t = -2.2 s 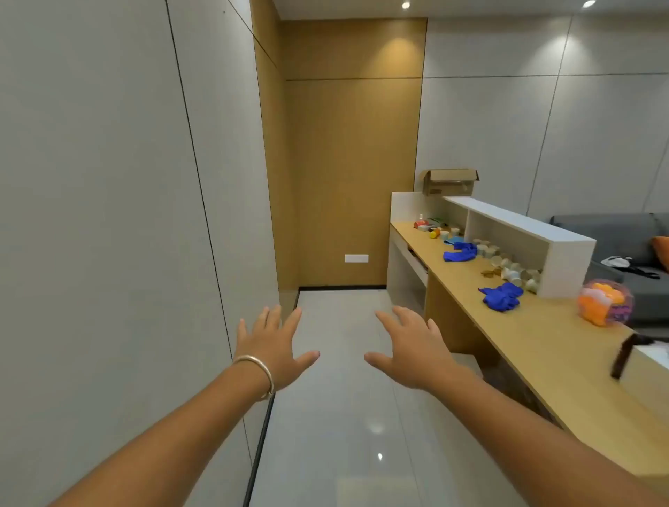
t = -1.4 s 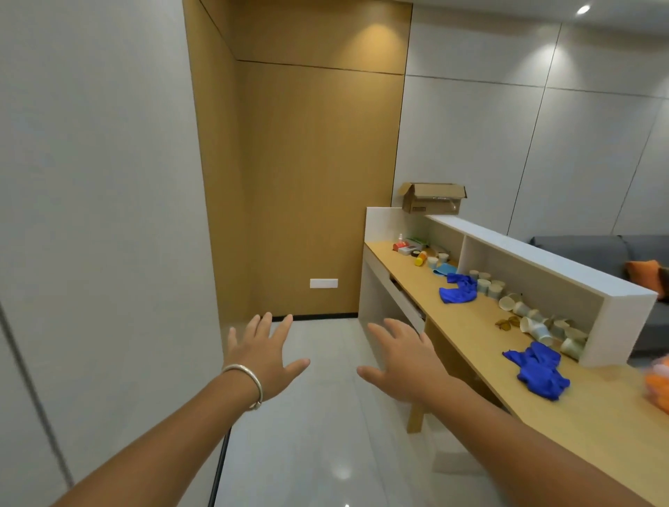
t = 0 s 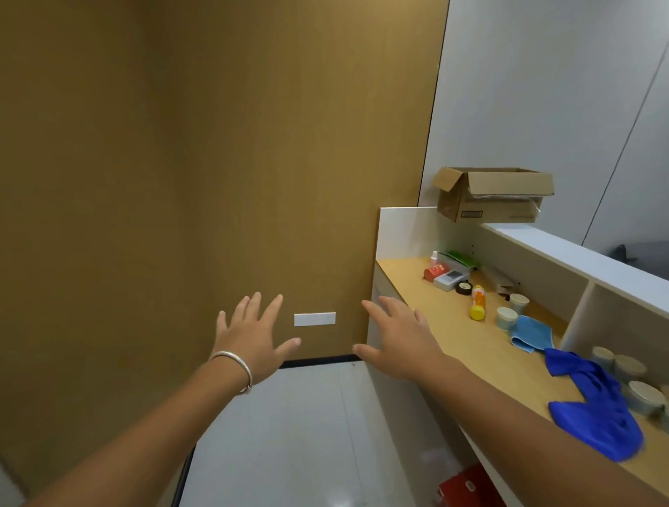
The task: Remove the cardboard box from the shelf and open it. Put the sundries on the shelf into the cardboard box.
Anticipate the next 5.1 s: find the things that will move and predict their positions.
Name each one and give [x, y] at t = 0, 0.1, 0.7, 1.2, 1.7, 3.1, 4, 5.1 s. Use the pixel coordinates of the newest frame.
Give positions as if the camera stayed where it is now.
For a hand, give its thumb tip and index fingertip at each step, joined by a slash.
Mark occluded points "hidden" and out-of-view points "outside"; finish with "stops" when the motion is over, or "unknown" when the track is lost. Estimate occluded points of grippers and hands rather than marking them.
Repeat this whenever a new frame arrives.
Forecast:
cardboard box: [491, 195] [491, 195] [491, 195] [491, 195] [491, 195] [488, 197] [459, 301] [442, 344]
left hand: [299, 333]/[279, 291] [301, 308]/[286, 272] [335, 251]/[325, 232] [373, 228]/[366, 214] [421, 207]/[422, 195] [442, 193]/[439, 191] [390, 244]/[394, 241] [429, 231]/[437, 228]
right hand: [351, 341]/[363, 296] [343, 315]/[354, 278] [355, 254]/[364, 235] [388, 228]/[395, 216] [427, 210]/[440, 198] [449, 191]/[457, 185] [391, 240]/[394, 242] [432, 237]/[442, 232]

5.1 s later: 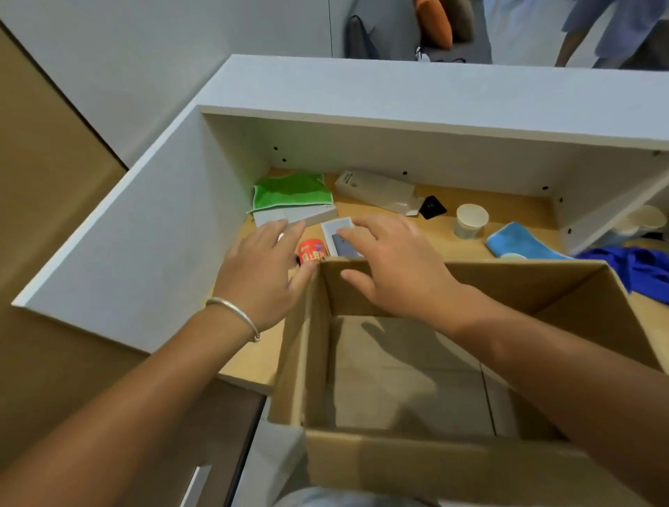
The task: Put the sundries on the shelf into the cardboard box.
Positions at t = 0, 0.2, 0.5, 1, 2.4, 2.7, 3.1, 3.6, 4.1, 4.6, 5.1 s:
small white-capped bottle: [285, 249] [285, 249] [285, 249] [286, 250] [384, 308] [370, 309] [361, 310] [350, 311] stops
red drink can: [311, 252] [311, 252] [311, 252] [311, 269] [471, 296] [423, 339] [383, 345] [388, 341] stops
black pen: hidden hidden [297, 263] [297, 263] [297, 263] [297, 263] [297, 263] [297, 263] [313, 290] [315, 289] [297, 222]
white power bank box with picture: [341, 238] [341, 238] [341, 238] [341, 238] [341, 238] [341, 238] [341, 238] [341, 238] [348, 259] [355, 266] [351, 197]
left hand: [311, 258]/[301, 221] [287, 224]/[280, 198] [289, 241]/[282, 211] [291, 254]/[291, 246] [409, 318]/[399, 302] [378, 308]/[375, 300] [374, 309]/[371, 298] [293, 223]/[290, 202] [298, 276]/[317, 271] [287, 274]/[298, 274] [274, 216]/[281, 211]
right hand: [342, 271]/[340, 229] [315, 219]/[315, 189] [313, 237]/[300, 205] [318, 289]/[295, 241] [494, 362]/[458, 243] [438, 386]/[408, 299] [389, 380]/[371, 303] [353, 219]/[345, 187] [335, 259]/[326, 219] [325, 257]/[318, 215] [319, 198]/[310, 159]

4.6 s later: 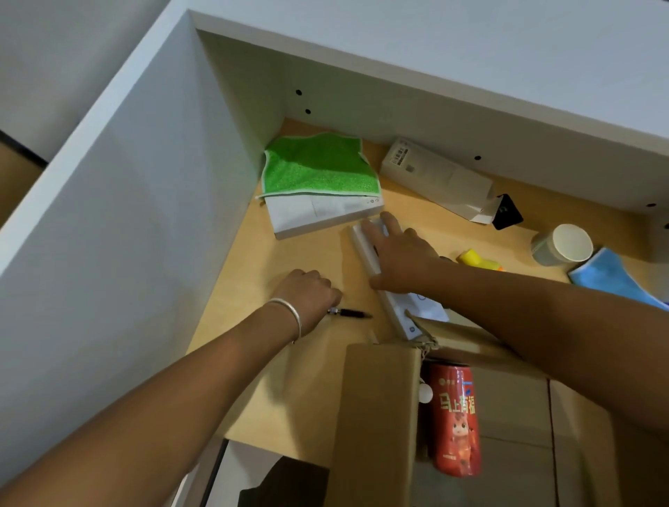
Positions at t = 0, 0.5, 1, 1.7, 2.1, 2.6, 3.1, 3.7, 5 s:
black pen: [347, 313] [359, 258] [473, 451] [410, 441] stops
white power bank box with picture: [397, 282] [424, 205] [622, 390] [518, 431] stops
green cloth: [319, 166] [319, 166] [319, 166] [319, 166] [319, 166] [323, 164] [328, 172] [306, 203] [463, 395]
closed flat white box: [324, 210] [324, 210] [324, 210] [324, 210] [324, 210] [324, 210] [325, 209] [347, 217] outside
left hand: [315, 299]/[329, 297] [347, 281]/[355, 266] outside [525, 501]/[520, 462] [438, 326]/[439, 293] [343, 222]/[332, 167] [311, 169]/[305, 172] [256, 182]/[266, 181] outside
right hand: [369, 281]/[364, 217] [407, 231]/[399, 158] outside outside/[581, 419] [529, 393]/[530, 296] [401, 227]/[393, 176] [363, 219]/[366, 169] [364, 231]/[355, 191] outside

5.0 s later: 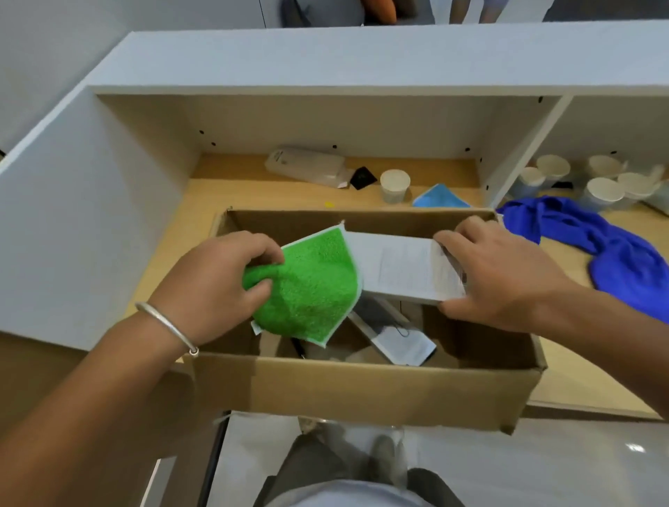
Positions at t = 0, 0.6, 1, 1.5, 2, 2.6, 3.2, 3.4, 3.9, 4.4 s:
green cloth: [308, 285] [305, 337] stops
closed flat white box: [402, 267] [388, 310] [388, 310] [388, 310] [388, 310] [388, 310] [388, 310] [388, 310] [372, 291] [406, 304]
black ink bottle with round label: [306, 219] [306, 219] [306, 219] [314, 230] [300, 219] [268, 159] [297, 315] [290, 330] [267, 349] [267, 349]
yellow and orange bottle: [329, 205] [329, 205] [329, 205] [358, 227] [361, 233] [344, 132] [407, 295] [387, 331] [371, 361] [371, 361]
left hand: [271, 282]/[284, 258] [249, 199]/[251, 169] [272, 187]/[280, 168] [298, 238]/[319, 218] [291, 227]/[297, 204] [255, 183]/[264, 117] [279, 329]/[299, 286] [279, 335]/[293, 298] [297, 256]/[297, 252] [277, 177]/[285, 154]
right hand: [432, 304]/[429, 240] [348, 239]/[348, 195] [324, 193]/[323, 155] [346, 231]/[334, 200] [339, 231]/[333, 202] [331, 149]/[329, 88] [383, 300]/[376, 209] [382, 338]/[361, 281] [336, 266]/[336, 269] [304, 187]/[310, 169]

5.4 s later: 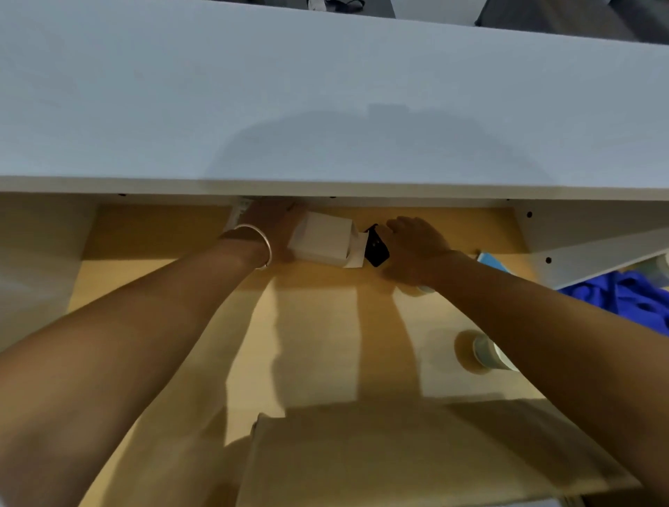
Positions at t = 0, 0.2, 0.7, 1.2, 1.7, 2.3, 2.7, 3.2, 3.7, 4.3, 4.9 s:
white box with open flap: [303, 234] [292, 254] [259, 301] [287, 295] [394, 410] outside stops
small black card: [376, 247] [367, 250] [380, 266] [376, 254] [511, 319] [535, 418] [546, 463] stops
paper cup: [439, 276] [439, 276] [439, 276] [439, 276] [439, 276] [439, 276] [439, 276] [448, 274] [435, 284] [470, 356] outside
light blue cloth: [491, 261] [491, 261] [491, 261] [491, 261] [491, 261] [491, 261] [491, 261] [486, 301] [466, 294] [629, 310] outside
left hand: [290, 261]/[301, 208] [282, 281]/[287, 238] [250, 355]/[244, 279] [269, 366]/[266, 272] outside outside [550, 416]/[538, 306] [488, 314]/[474, 247] [480, 317]/[473, 268] outside/[658, 384] outside/[524, 488]
right hand: [379, 266]/[378, 232] [362, 250]/[361, 234] [389, 289]/[375, 257] [377, 274]/[375, 279] [606, 459]/[628, 453] outside outside/[660, 352] [549, 336]/[522, 277] [534, 332]/[507, 312] outside outside

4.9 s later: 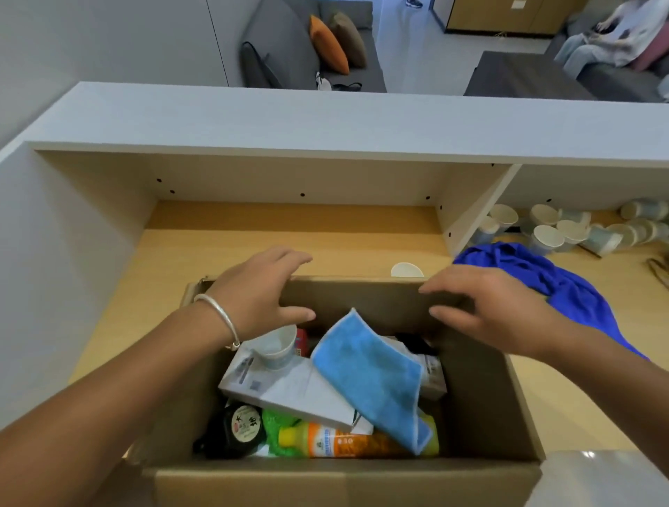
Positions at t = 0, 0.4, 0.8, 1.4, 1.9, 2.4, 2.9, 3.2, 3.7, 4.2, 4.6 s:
paper cup: [407, 271] [407, 271] [411, 279] [396, 237] [325, 249] [320, 197] [335, 200] [331, 200] [324, 201] [339, 191] [259, 313]
dark blue cloth: [554, 287] [554, 287] [554, 287] [554, 287] [554, 287] [554, 287] [554, 287] [556, 290] [539, 305] [471, 239] [354, 316]
left hand: [319, 311]/[319, 251] [413, 250]/[408, 216] [411, 293]/[423, 261] [401, 255]/[402, 217] [315, 305]/[326, 270] [309, 253]/[304, 222] [341, 219]/[331, 191] [346, 218]/[341, 192] [326, 210]/[321, 196] [335, 212]/[335, 176] [260, 353]/[265, 283]
right hand: [431, 310]/[412, 287] [452, 251]/[444, 224] [455, 275]/[449, 247] [453, 252]/[447, 219] [407, 303]/[398, 259] [435, 290]/[428, 248] [476, 254]/[476, 229] [485, 274]/[503, 245] [483, 281]/[475, 265] [490, 225]/[472, 200] [363, 332]/[335, 282]

